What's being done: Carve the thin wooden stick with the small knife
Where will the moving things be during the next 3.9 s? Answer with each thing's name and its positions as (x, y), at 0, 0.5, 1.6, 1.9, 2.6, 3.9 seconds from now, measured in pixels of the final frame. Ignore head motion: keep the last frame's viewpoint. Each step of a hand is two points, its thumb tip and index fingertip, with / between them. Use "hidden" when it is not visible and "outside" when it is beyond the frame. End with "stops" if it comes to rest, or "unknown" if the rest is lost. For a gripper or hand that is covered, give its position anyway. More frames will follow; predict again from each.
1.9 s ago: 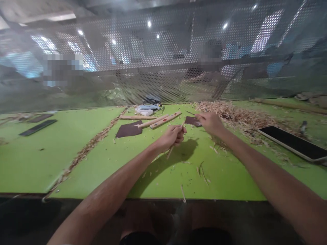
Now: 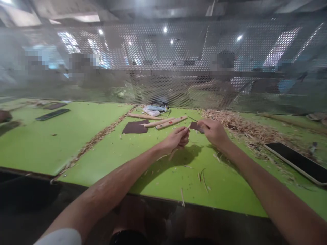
small carving knife: (199, 122) (193, 129) (213, 121) (196, 127) hidden (191, 128)
right hand: (197, 123)/(194, 125) (191, 128)/(188, 130) (209, 121)/(206, 125) (196, 126)/(191, 129) unknown

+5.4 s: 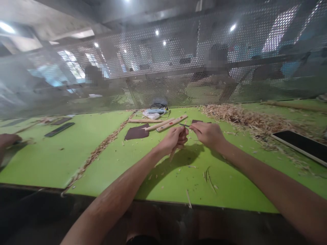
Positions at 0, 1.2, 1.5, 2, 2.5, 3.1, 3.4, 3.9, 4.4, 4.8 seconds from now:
thin wooden stick: (177, 144) (184, 141) (186, 149) (182, 149) (184, 148) stops
small carving knife: (191, 127) (205, 120) (212, 155) (205, 162) stops
left hand: (185, 126)/(186, 134) (192, 142)/(197, 146) (196, 159)/(199, 161) (195, 161)/(197, 164) (194, 160)/(196, 163) (194, 160)/(196, 164) (194, 160)/(196, 163) (196, 161)/(197, 161) stops
right hand: (191, 126)/(189, 131) (202, 118)/(201, 125) (206, 152)/(209, 158) (202, 159)/(203, 163) (202, 160)/(210, 166) (203, 160)/(210, 166) (202, 160)/(209, 165) (202, 160)/(209, 165) (205, 161)/(207, 167) (202, 160)/(209, 165)

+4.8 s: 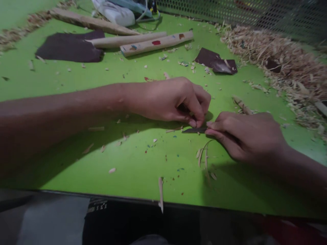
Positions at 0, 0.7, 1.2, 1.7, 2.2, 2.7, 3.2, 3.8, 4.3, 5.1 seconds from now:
small carving knife: (210, 129) (209, 129) (210, 129) (216, 126) (210, 128) (210, 129) (213, 128) (212, 127) (214, 128) (216, 126)
left hand: (199, 130)/(201, 132) (198, 124)/(200, 131) (202, 123)/(204, 131) (200, 121)/(200, 131) (196, 122)/(199, 129) (200, 124)/(199, 129) (204, 123)/(201, 131) (206, 122)/(202, 129) (206, 121)/(202, 131) (201, 120)/(201, 127)
right hand: (207, 129)/(211, 134) (206, 128)/(213, 135) (208, 130)/(216, 138) (213, 123)/(217, 130) (208, 126)/(214, 132) (208, 129)/(215, 137) (211, 125)/(215, 132) (209, 126)/(215, 134) (211, 128)/(220, 138) (214, 125)/(216, 133)

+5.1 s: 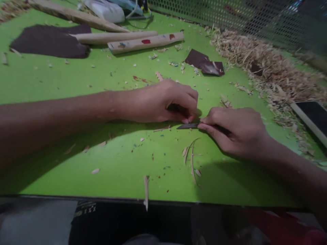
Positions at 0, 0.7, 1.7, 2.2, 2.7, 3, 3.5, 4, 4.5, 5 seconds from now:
thin wooden stick: (173, 99) (175, 97) (175, 97) (174, 94) (175, 95) (177, 97) (180, 98) hidden hidden hidden
small carving knife: (203, 125) (200, 125) (204, 124) (204, 123) (206, 125) (212, 126) (236, 87) (205, 105) stops
short whittled wooden stick: (227, 103) (227, 103) (227, 103) (227, 103) (227, 103) (227, 103) (227, 103) (227, 103) (242, 116) (242, 118)
left hand: (188, 119)/(189, 126) (193, 118)/(192, 127) (192, 119)/(190, 125) (196, 117)/(192, 125) (196, 117)/(193, 125) (196, 119)/(193, 124) (196, 117)/(195, 123) unknown
right hand: (201, 124)/(204, 131) (199, 124)/(206, 134) (202, 122)/(207, 129) (200, 123)/(209, 132) (204, 123)/(215, 135) (209, 122)/(217, 133) (228, 87)/(220, 86) (262, 97)/(242, 94) (249, 129)/(241, 126) (250, 127)/(239, 120)

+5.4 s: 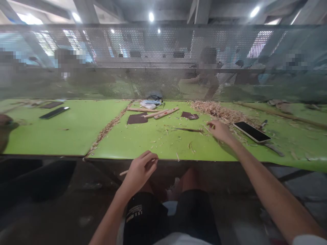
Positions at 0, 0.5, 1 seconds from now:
thin wooden stick: (137, 167) (133, 163) (151, 139)
left hand: (155, 160)/(158, 163) (150, 152)/(149, 155) (153, 123)/(159, 127)
right hand: (208, 128)/(203, 127) (189, 118)/(187, 118) (185, 107)/(186, 107)

